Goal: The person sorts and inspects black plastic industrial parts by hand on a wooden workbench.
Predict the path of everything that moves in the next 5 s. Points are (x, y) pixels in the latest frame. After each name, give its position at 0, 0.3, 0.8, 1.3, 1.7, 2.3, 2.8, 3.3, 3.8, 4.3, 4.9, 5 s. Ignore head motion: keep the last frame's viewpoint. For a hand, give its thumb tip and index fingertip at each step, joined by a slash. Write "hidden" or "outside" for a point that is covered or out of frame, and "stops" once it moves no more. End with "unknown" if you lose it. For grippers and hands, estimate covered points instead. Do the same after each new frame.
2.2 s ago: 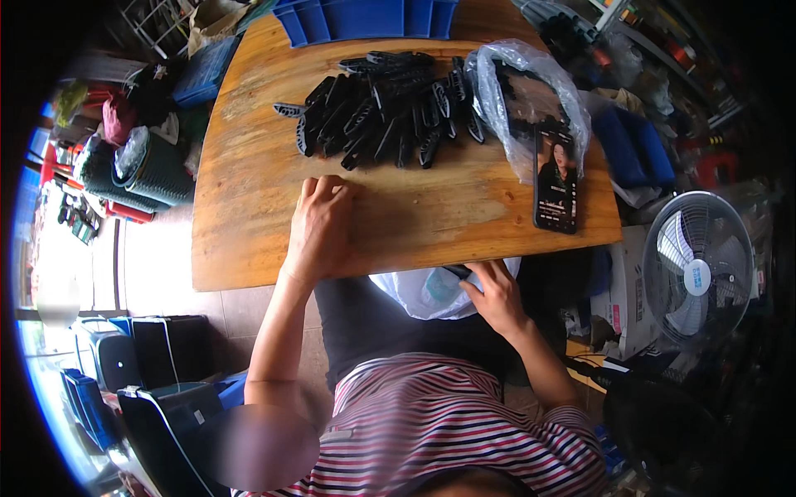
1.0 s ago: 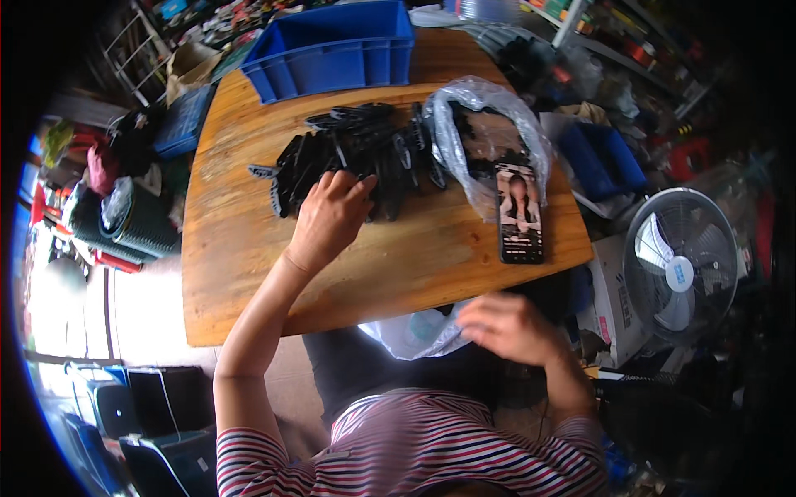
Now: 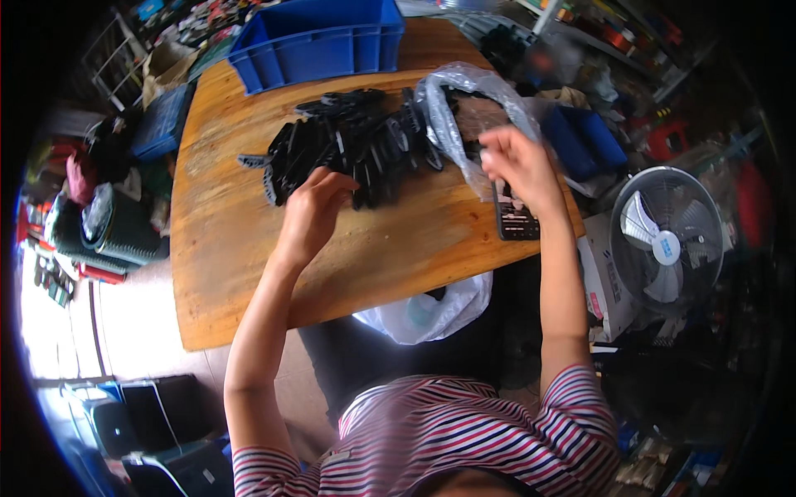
black plastic handle: hidden hidden (349, 205) (402, 230) (415, 267) (447, 296) hidden hidden hidden hidden hidden hidden
black plastic handle: hidden hidden hidden (322, 202) (322, 202) (328, 210) (333, 217) (332, 223) (410, 245) (428, 285) (422, 268) (422, 270)
small black plastic insert: hidden hidden hidden hidden hidden hidden hidden (472, 146) (453, 217) hidden hidden hidden
left hand: (339, 194)/(351, 184) (358, 200)/(362, 181) (345, 210)/(354, 194) (384, 259)/(393, 225) (414, 276)/(411, 260) (344, 235)/(342, 205) (322, 221)/(324, 204) (330, 216)/(339, 203) (391, 229)/(416, 236) (418, 283)/(431, 249) (426, 276)/(422, 259) (426, 278)/(422, 267)
right hand: (482, 156)/(479, 144) (448, 224)/(447, 213) (442, 225)/(441, 215) (453, 234)/(453, 223) (428, 272)/(429, 263) (453, 316)/(457, 299) (465, 111)/(458, 104) (478, 154)/(482, 149) (471, 224)/(471, 215) (439, 266)/(432, 259) (449, 282)/(443, 269) (446, 285)/(444, 271)

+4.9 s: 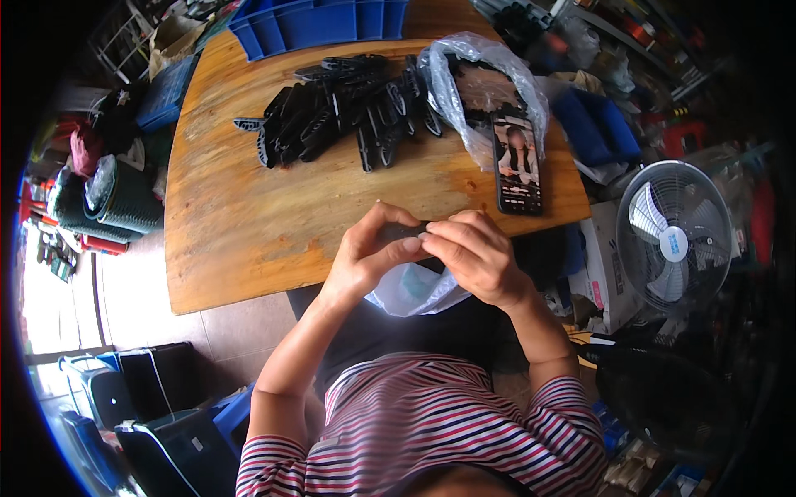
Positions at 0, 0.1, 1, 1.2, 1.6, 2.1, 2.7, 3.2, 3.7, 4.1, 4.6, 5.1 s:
black plastic handle: hidden hidden hidden (320, 127) (331, 135) (404, 184) (419, 239) (415, 225) (449, 288) hidden hidden hidden
black plastic handle: hidden hidden hidden hidden hidden (322, 152) (322, 152) (322, 152) (322, 152) (323, 150) (333, 160) (378, 178)
small black plastic insert: hidden hidden hidden hidden (468, 75) (456, 134) hidden hidden hidden hidden hidden hidden
small black plastic insert: hidden hidden hidden hidden hidden hidden hidden hidden hidden hidden (478, 113) (466, 146)
left hand: (415, 244)/(413, 226) (416, 245)/(413, 234) (315, 147)/(322, 124) (317, 141)/(323, 117) (331, 146)/(334, 125) (397, 197)/(402, 173) (415, 239)/(425, 199) (419, 240)/(413, 219) (433, 301)/(443, 289) (322, 166)/(335, 138) (323, 175)/(334, 146) (358, 169)/(383, 164)
right hand: (439, 251)/(433, 237) (436, 254)/(433, 238) (457, 180)/(455, 167) (475, 83)/(474, 77) (473, 83)/(475, 73) (467, 143)/(470, 136) (432, 226)/(426, 217) (443, 246)/(437, 231) (444, 307)/(444, 284) (450, 288)/(445, 269) (484, 113)/(483, 108) (475, 154)/(472, 143)

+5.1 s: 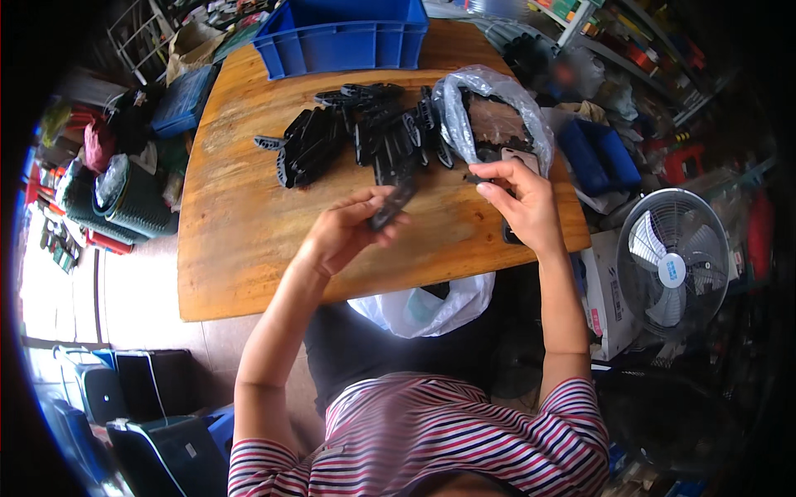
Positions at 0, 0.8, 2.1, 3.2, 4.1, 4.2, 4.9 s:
black plastic handle: (392, 206) (412, 241) hidden hidden hidden hidden hidden
black plastic handle: hidden hidden hidden (376, 180) (376, 180) (375, 178) (420, 207)
left hand: (373, 196)/(396, 193) (420, 251)/(417, 229) (372, 187)/(375, 161) (367, 192)/(377, 172) (366, 192)/(376, 169) (366, 190)/(375, 167) (397, 230)/(419, 194)
right hand: (483, 187)/(481, 176) (431, 247)/(435, 239) (475, 244)/(473, 236) (470, 118)/(474, 113) (501, 127)/(498, 118) (502, 128)/(499, 119) (495, 180)/(497, 170)

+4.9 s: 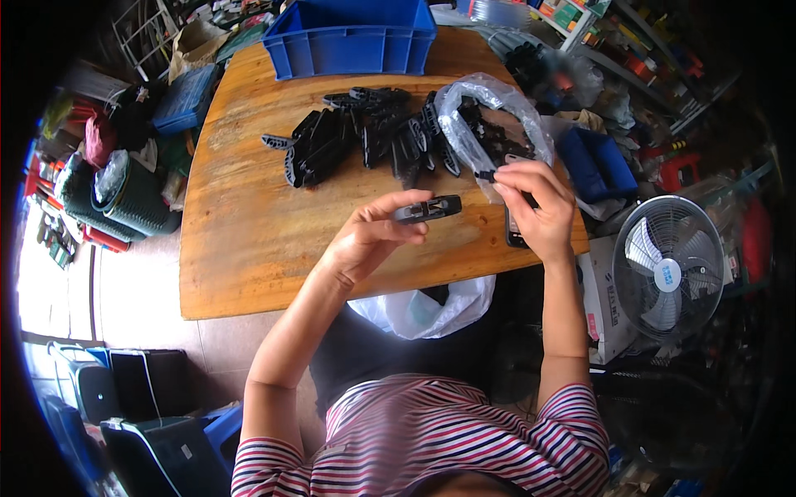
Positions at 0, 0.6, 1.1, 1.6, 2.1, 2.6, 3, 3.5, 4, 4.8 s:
black plastic handle: (428, 209) (434, 265) (425, 244) (443, 302) hidden hidden hidden hidden hidden hidden
black plastic handle: (412, 171) (412, 171) (412, 171) (412, 171) (386, 174) (418, 177) (423, 181) (416, 192) (437, 192) hidden
left hand: (405, 230)/(427, 196) (427, 263)/(436, 231) (429, 259)/(423, 239) (441, 275)/(453, 257) (380, 192)/(384, 177) (398, 170)/(418, 166) (405, 171)/(426, 174) (411, 179)/(429, 179) (438, 206)/(442, 186) (374, 182)/(386, 164)
right hand: (501, 184)/(503, 174) (445, 253)/(439, 245) (450, 260)/(445, 249) (444, 313)/(453, 298) (473, 276)/(469, 269) (496, 131)/(498, 123) (476, 166)/(477, 166) (430, 199)/(430, 194) (443, 199)/(451, 186) (487, 191)/(487, 184)

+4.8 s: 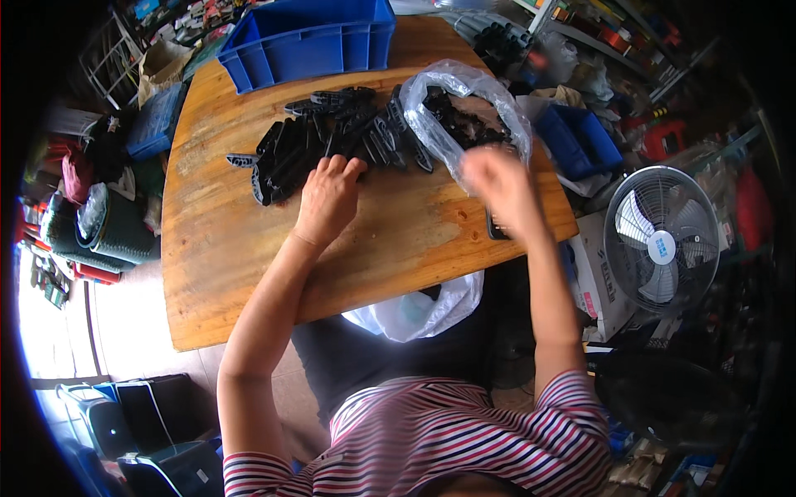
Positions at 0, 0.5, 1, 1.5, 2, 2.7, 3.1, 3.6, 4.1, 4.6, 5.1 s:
black plastic handle: hidden (379, 176) (414, 189) (413, 200) (434, 319) hidden hidden hidden hidden hidden hidden
black plastic handle: hidden (333, 153) (333, 153) (333, 153) (355, 159) (385, 169) (390, 174) (399, 179) (405, 187) (414, 199) (433, 310)
small black plastic insert: hidden hidden hidden hidden hidden hidden (466, 128) (395, 198) hidden hidden hidden
left hand: (350, 188)/(360, 168) (364, 180)/(371, 169) (400, 212)/(410, 180) (405, 204)/(412, 190) (364, 173)/(363, 136) (365, 166)/(383, 148) (371, 172)/(392, 156) (383, 176)/(401, 163) (393, 186)/(407, 173) (410, 211)/(415, 193) (320, 159)/(309, 142)
right hand: (467, 185)/(466, 178) (477, 125)/(481, 118) (464, 178)/(465, 169) (432, 208)/(426, 199) (436, 322)/(442, 307) (478, 120)/(476, 113) (478, 130)/(472, 120) (414, 202)/(410, 194) (418, 195)/(416, 188) (420, 209)/(425, 186) (434, 321)/(440, 304)

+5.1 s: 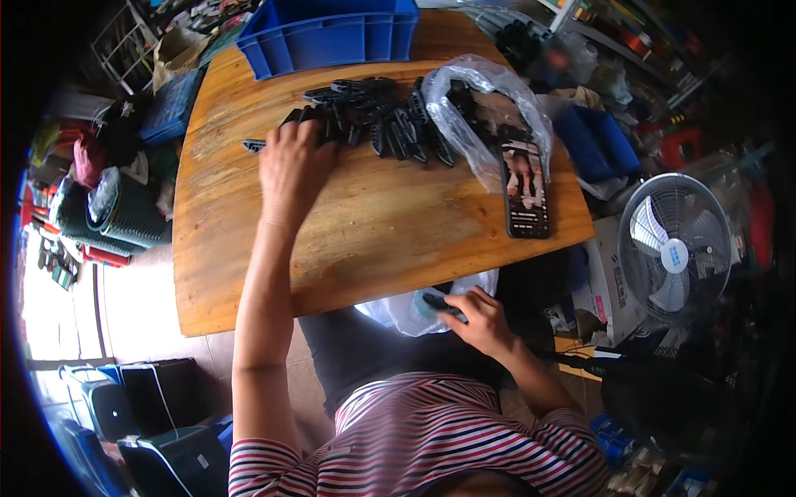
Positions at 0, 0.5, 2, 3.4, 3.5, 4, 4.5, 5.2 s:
black plastic handle: hidden (334, 140) (392, 195) hidden hidden hidden hidden hidden
black plastic handle: hidden hidden (315, 177) (334, 171) (353, 176) (405, 186) (401, 208) (439, 217)
left hand: (334, 149)/(324, 132) (333, 150)/(329, 127) (392, 175)/(415, 173) (332, 180)/(333, 166) (348, 185)/(354, 168) (400, 199)/(410, 185) (405, 184)/(428, 200) (439, 232)/(448, 207)
right hand: (444, 317)/(452, 301) (486, 113)/(485, 106) (423, 195)/(412, 187) (474, 204)/(472, 197) (491, 120)/(487, 111) (490, 111)/(489, 103) (440, 207)/(429, 203) (449, 233)/(455, 207)

